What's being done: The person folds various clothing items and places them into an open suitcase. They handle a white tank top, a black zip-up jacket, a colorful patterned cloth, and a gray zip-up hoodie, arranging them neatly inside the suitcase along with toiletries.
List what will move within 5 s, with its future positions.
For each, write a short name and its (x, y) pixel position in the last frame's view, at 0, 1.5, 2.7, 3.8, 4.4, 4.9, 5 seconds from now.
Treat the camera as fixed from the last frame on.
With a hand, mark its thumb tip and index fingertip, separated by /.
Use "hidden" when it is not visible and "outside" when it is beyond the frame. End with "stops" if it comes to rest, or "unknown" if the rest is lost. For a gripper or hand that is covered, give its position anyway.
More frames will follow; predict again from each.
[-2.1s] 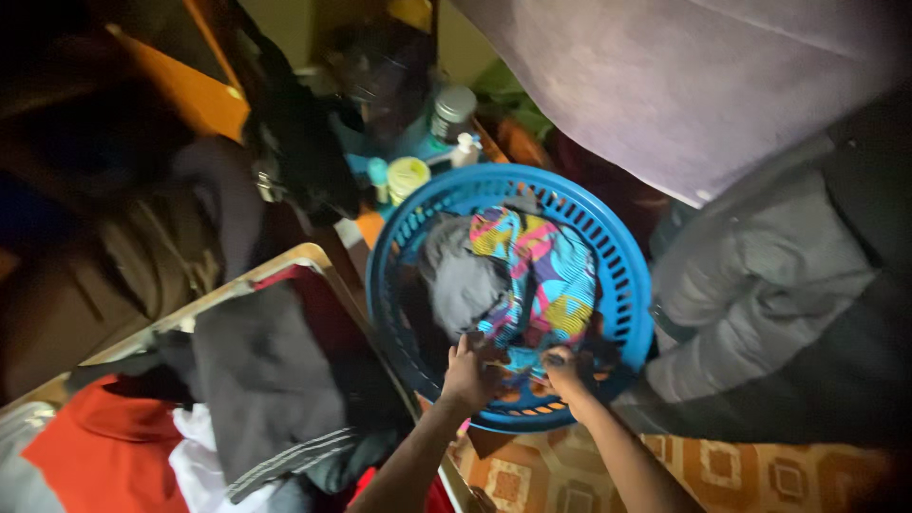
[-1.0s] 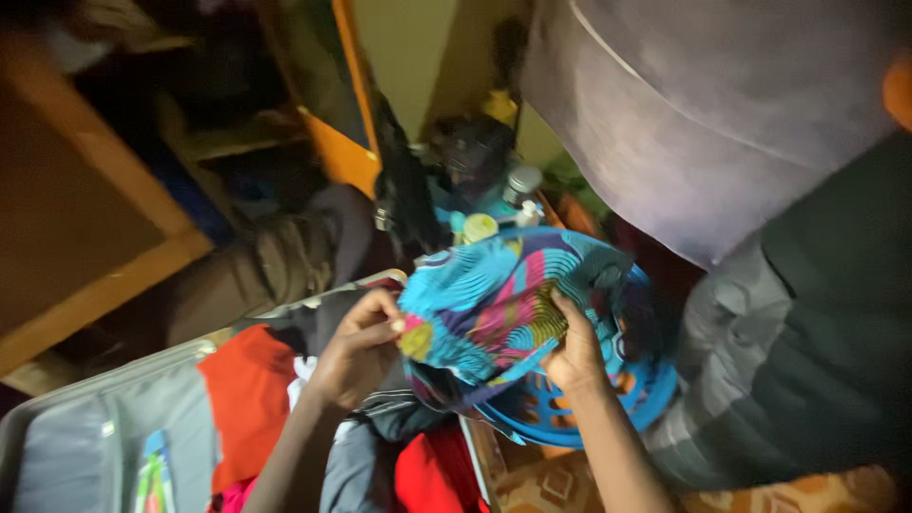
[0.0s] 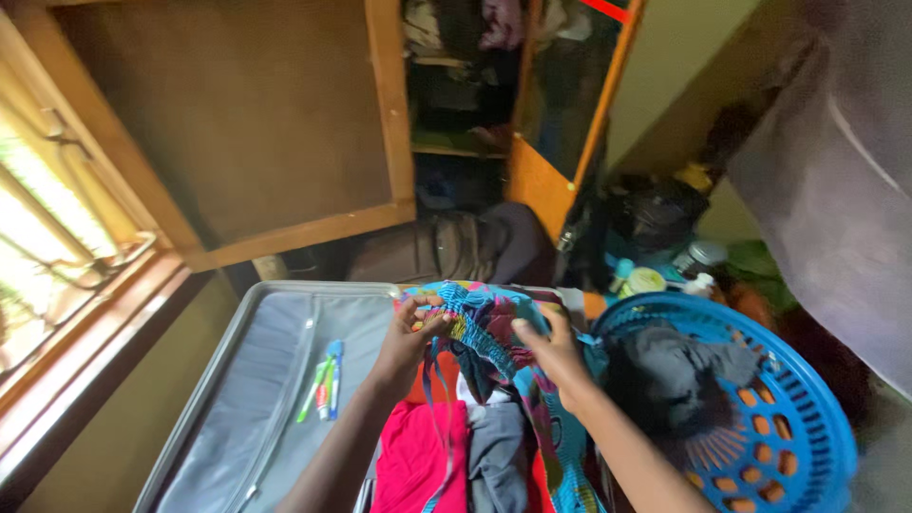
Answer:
colorful patterned trousers: (499, 335) (451, 210) (493, 72) outside outside (439, 106) (451, 120)
left hand: (446, 318)/(440, 302) (292, 60)/(247, 22) outside unknown
right hand: (521, 327)/(531, 311) (585, 99)/(601, 53) outside (544, 162)/(520, 125) outside (623, 87)/(560, 112) (608, 106)/(562, 117)

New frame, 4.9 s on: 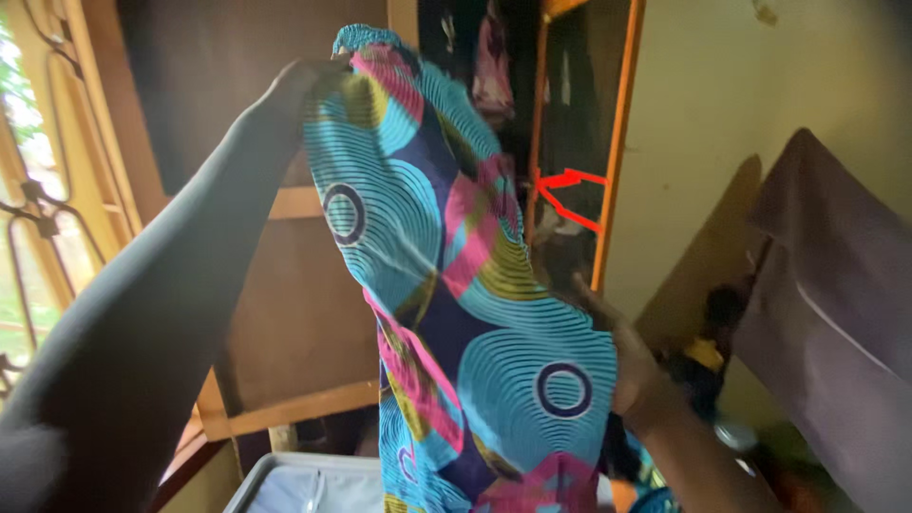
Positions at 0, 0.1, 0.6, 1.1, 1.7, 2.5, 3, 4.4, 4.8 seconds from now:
colorful patterned trousers: (456, 292) (465, 299) (475, 382) (512, 467) (498, 442) (490, 443) (494, 461) outside outside
left hand: (342, 54)/(354, 79) (345, 76)/(375, 98) (397, 221)/(411, 228) (408, 331)/(465, 358) (451, 342)/(460, 346) (414, 307)/(415, 312) (418, 288)/(415, 299) outside outside
right hand: (581, 287)/(538, 301) (576, 296)/(544, 302) (573, 417)/(572, 405) (594, 385)/(583, 388) (557, 348)/(556, 349) (560, 313)/(559, 297) (551, 271)/(554, 273) outside outside

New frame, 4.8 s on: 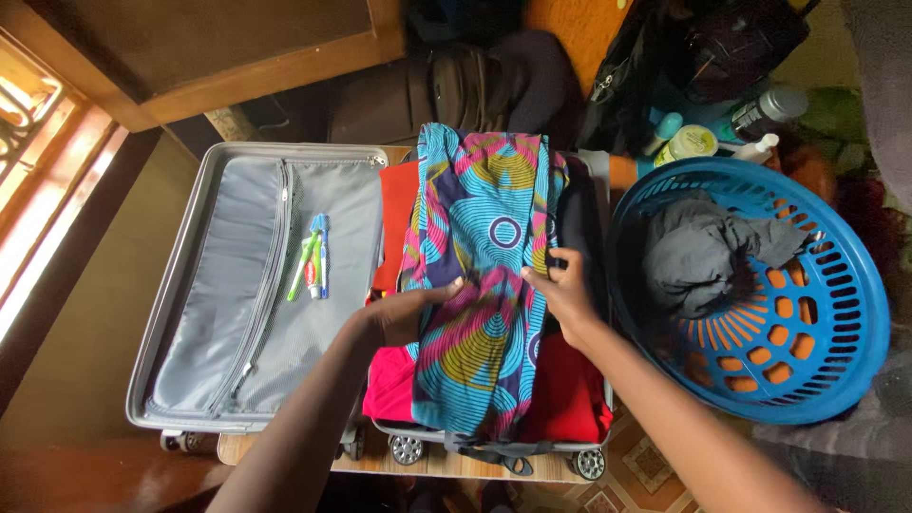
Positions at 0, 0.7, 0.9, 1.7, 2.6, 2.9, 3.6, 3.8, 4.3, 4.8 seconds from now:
colorful patterned trousers: (482, 282) (487, 276) (491, 277) (486, 265) (482, 236) (479, 220) (490, 277) (487, 274) (486, 246) (484, 265)
left hand: (457, 281)/(476, 291) (444, 277)/(481, 294) (448, 259)/(472, 273) (451, 111)/(449, 125) (447, 107)/(450, 92) (436, 67)/(434, 50) (444, 197)/(445, 180) (466, 188)/(457, 157) (454, 157)/(448, 137) (411, 297)/(428, 297)
right hand: (523, 269)/(538, 254) (522, 306)/(514, 306) (535, 309)/(521, 305) (524, 157)/(550, 137) (513, 132)/(536, 87) (524, 92)/(537, 67) (534, 192)/(531, 192) (528, 220)/(522, 165) (546, 176)/(548, 143) (538, 320)/(532, 288)

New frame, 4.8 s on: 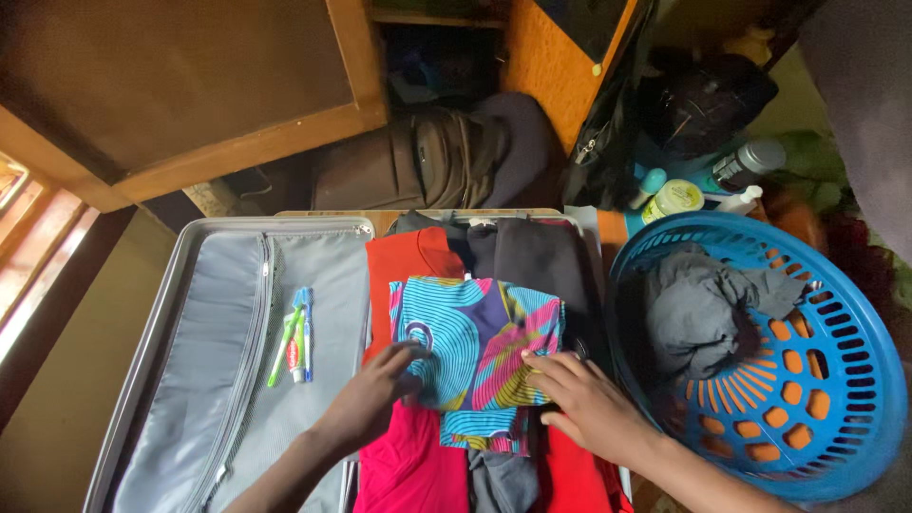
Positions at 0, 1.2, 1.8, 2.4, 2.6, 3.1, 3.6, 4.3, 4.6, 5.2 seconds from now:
colorful patterned trousers: (477, 353) (461, 254) (478, 297) (475, 288) (479, 288) (476, 287) (472, 284) (486, 294) (493, 284) (493, 284)
gray zip-up garment: (705, 311) (705, 311) (705, 311) (705, 311) (705, 311) (705, 311) (705, 311) (705, 311) (705, 311) (710, 286)
left hand: (395, 395)/(415, 394) (427, 253)/(428, 241) (440, 271)/(453, 278) (485, 252)/(436, 213) (488, 253)/(437, 220) (493, 263)/(451, 225) (504, 296)/(479, 249) (450, 285)/(452, 238) (538, 265)/(536, 243) (657, 350)/(644, 289)
right hand: (543, 418)/(533, 379) (574, 232)/(532, 232) (538, 283)/(533, 290) (515, 259)/(515, 271) (521, 255)/(501, 269) (519, 268)/(528, 254) (495, 269)/(509, 232) (530, 296)/(540, 262) (605, 355)/(599, 345) (677, 346)/(712, 297)

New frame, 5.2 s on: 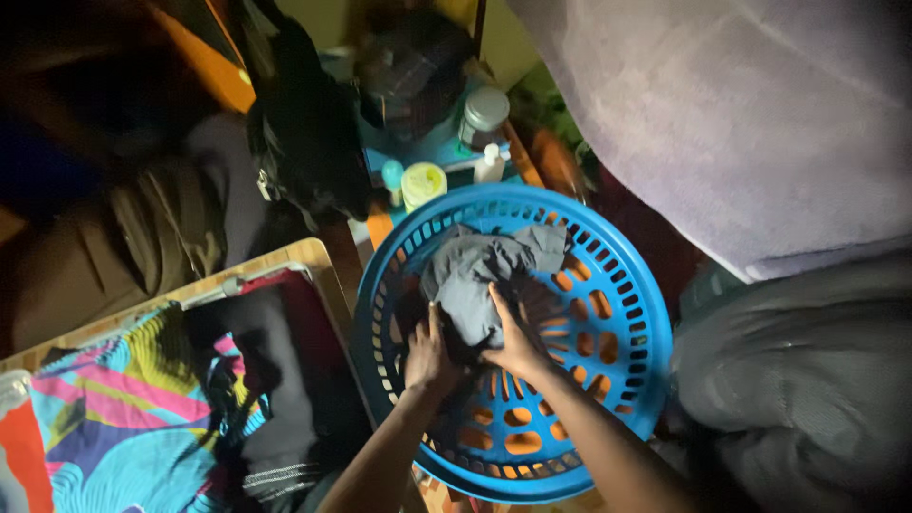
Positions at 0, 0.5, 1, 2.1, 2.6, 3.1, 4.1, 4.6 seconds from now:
gray zip-up garment: (482, 282) (439, 297) outside outside outside outside outside outside
left hand: (465, 371)/(429, 306) (392, 292)/(402, 263) outside outside unknown
right hand: (487, 356)/(496, 288) (509, 280)/(495, 242) outside outside/(12, 464) outside outside unknown

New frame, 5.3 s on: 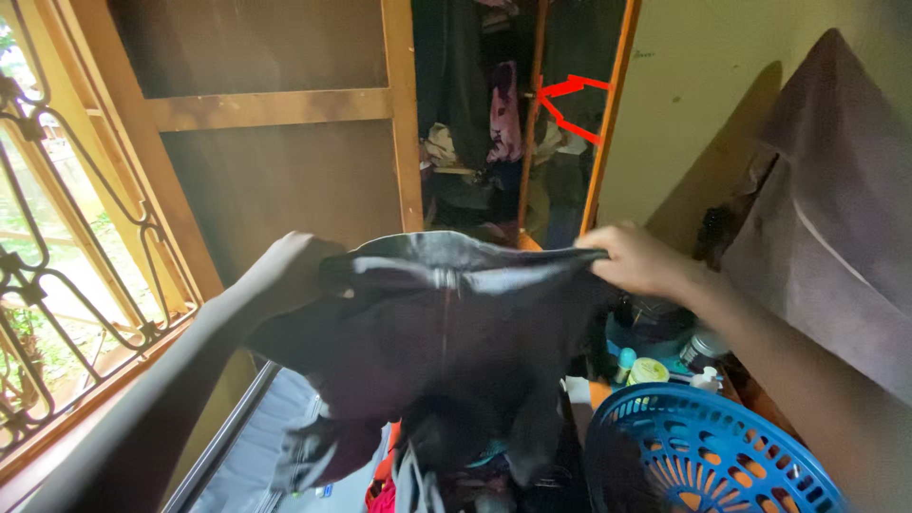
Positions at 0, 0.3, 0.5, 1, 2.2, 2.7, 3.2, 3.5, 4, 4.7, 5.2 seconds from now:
gray zip-up garment: (435, 342) (458, 308) (472, 260) (472, 407) (475, 455) (475, 450) (471, 457) (487, 466) (501, 456) (494, 438) (486, 405)
left hand: (352, 293)/(347, 268) (217, 233)/(231, 212) (251, 117)/(265, 118) (402, 305)/(401, 294) (339, 481)/(330, 476) (319, 466)/(324, 445) (341, 431)/(345, 404) (506, 495)/(513, 444) outside (453, 435)/(472, 456) (448, 438)/(446, 445)
right hand: (597, 268)/(572, 251) (640, 214)/(623, 210) (636, 101)/(630, 102) (593, 306)/(580, 296) (615, 494)/(617, 498) (601, 445)/(608, 445) (520, 455)/(517, 442) (536, 470)/(518, 445) outside (564, 463)/(548, 461) (546, 430)/(538, 437)

